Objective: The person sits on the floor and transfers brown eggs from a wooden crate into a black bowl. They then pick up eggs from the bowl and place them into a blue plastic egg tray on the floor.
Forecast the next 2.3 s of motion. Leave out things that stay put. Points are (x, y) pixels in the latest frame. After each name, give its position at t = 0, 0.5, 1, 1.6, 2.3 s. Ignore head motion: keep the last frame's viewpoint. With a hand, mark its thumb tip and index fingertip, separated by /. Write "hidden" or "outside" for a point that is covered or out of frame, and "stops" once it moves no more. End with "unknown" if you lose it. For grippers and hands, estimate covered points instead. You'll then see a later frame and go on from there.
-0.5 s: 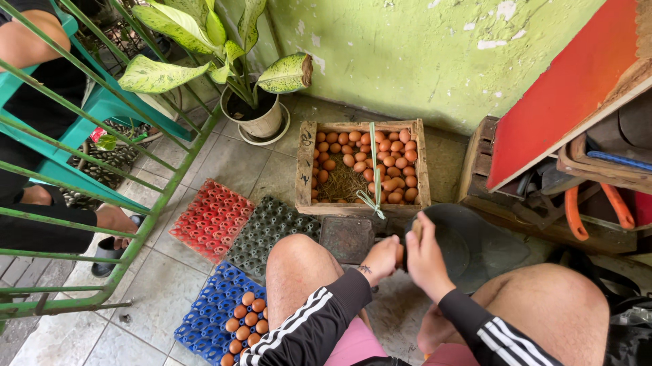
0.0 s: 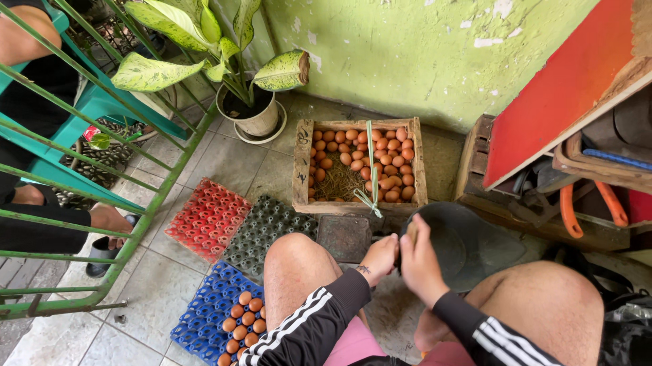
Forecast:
wooden scrub brush: (410, 240) (392, 259) (408, 237) (398, 252) (399, 245)
left hand: (394, 236)/(400, 248) (383, 226)/(388, 235) (391, 232)/(393, 248) stops
right hand: (405, 238)/(415, 215) (391, 253)/(398, 228) (405, 237)/(413, 215) (395, 251)/(403, 225) (397, 247)/(405, 221)

